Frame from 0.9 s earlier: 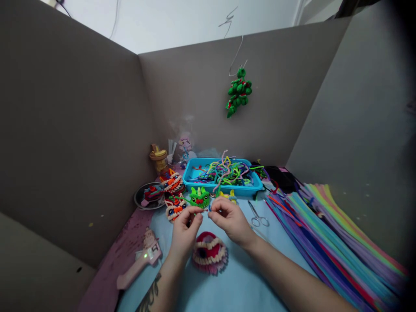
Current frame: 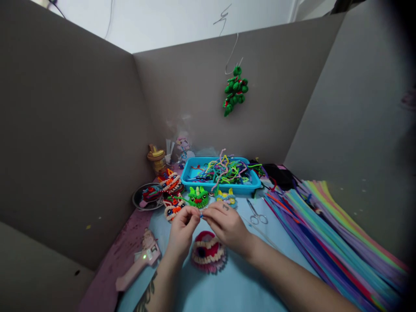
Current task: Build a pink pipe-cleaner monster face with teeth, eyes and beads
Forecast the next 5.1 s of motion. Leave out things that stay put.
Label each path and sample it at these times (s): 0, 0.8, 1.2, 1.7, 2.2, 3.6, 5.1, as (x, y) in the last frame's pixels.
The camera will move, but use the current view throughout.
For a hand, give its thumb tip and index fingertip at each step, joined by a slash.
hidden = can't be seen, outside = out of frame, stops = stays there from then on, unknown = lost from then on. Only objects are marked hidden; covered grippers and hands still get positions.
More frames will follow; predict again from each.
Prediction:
black eye bead: (201, 213) (199, 212) (197, 209) (195, 207) (199, 210) (201, 211) (198, 212)
left hand: (198, 213)/(197, 217) (196, 213)/(195, 218) (188, 205)/(190, 207) (193, 215)/(191, 205) (201, 213)/(198, 209) (202, 214)/(200, 213) (196, 213)/(194, 213)
right hand: (206, 218)/(200, 217) (204, 216)/(201, 214) (209, 209)/(208, 213) (208, 209)/(207, 212) (207, 211)/(204, 214) (207, 213)/(201, 213) (203, 214)/(200, 214)

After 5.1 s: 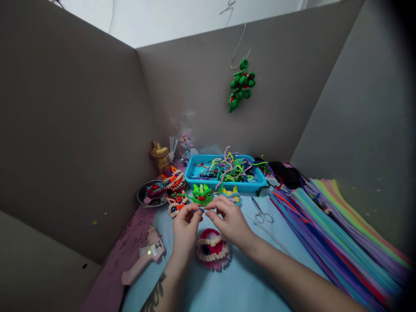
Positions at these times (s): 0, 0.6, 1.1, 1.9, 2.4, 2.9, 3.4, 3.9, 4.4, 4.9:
left hand: (201, 210)/(199, 210) (207, 216)/(206, 214) (204, 215)/(209, 214) (204, 212)/(206, 211) (205, 213)/(207, 218) (204, 213)/(207, 215) (202, 215)/(205, 211) (202, 217)/(206, 212) (201, 218)/(205, 213) (206, 217)/(209, 211)
right hand: (208, 211)/(205, 211) (211, 213)/(207, 216) (215, 212)/(213, 218) (214, 207)/(214, 213) (216, 209)/(216, 216) (211, 209)/(215, 212) stops

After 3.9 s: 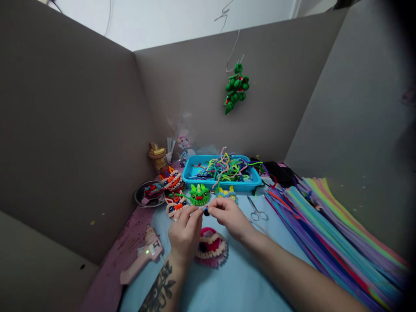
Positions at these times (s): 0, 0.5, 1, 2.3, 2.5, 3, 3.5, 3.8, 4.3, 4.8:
right hand: (208, 209)/(211, 213) (207, 208)/(210, 212) (209, 206)/(211, 210) (206, 212)/(211, 213) (208, 209)/(211, 213) (209, 209)/(205, 213) (207, 215)/(202, 213) (204, 216)/(200, 210) (204, 218)/(200, 215) (206, 216)/(199, 208)

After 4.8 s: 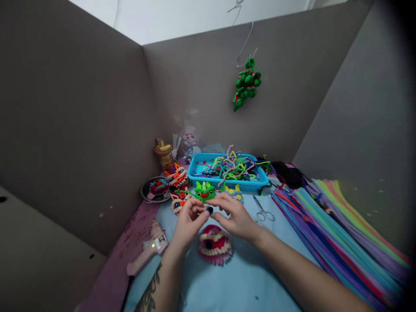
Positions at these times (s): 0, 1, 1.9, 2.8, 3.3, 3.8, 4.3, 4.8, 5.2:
black eye bead: (210, 210) (212, 207) (234, 217) stops
short blue pipe cleaner piece: (208, 211) (211, 208) (233, 220) stops
longer blue pipe cleaner: hidden hidden hidden hidden hidden (203, 140) (200, 197) (227, 212) (240, 212)
left hand: (209, 212)/(202, 207) (208, 208)/(206, 205) (207, 208)/(207, 208) (197, 209)/(196, 198) unknown
right hand: (213, 213)/(206, 205) (213, 203)/(217, 210) (238, 214)/(237, 217) (199, 163)/(197, 163) (191, 154)/(192, 155) (201, 137)/(205, 137) (205, 194)/(207, 193) (237, 203)/(238, 203) (244, 214)/(234, 202)

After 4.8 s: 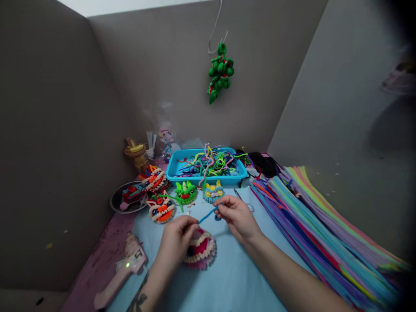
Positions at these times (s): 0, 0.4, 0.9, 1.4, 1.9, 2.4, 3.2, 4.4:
black eye bead: (218, 215) (219, 215) (220, 215) (218, 206) (227, 197) (218, 208) (210, 213) (216, 216)
short blue pipe cleaner piece: (217, 218) (218, 218) (219, 218) (216, 205) (186, 165) hidden hidden hidden
longer blue pipe cleaner: (207, 216) (220, 214) (235, 205) (233, 209) (241, 202) (241, 218) (220, 210) (225, 238)
left hand: (196, 223)/(197, 225) (214, 216)/(216, 216) (221, 220)/(223, 215) (221, 212)/(220, 205) (190, 170)/(192, 163) (222, 212)/(221, 205) (213, 211)/(210, 209) (218, 218)/(215, 213)
right hand: (217, 206)/(217, 205) (225, 216)/(213, 205) (232, 204)/(227, 205) (224, 207)/(222, 211) (232, 199)/(231, 203) (224, 209)/(223, 214) (223, 204)/(221, 205) (221, 215)/(220, 219)

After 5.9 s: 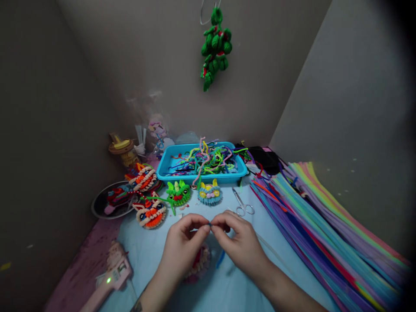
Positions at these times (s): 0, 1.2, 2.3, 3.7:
black eye bead: (211, 225) (218, 219) (193, 183) (197, 180)
longer blue pipe cleaner: (221, 256) (215, 234) (183, 170) (193, 169)
left hand: (210, 227)/(208, 225) (208, 223)/(202, 212) (189, 183)/(181, 197) (193, 180)/(195, 185)
right hand: (216, 226)/(211, 231) (218, 221)/(222, 222) (196, 185)/(201, 188) (200, 178)/(199, 180)

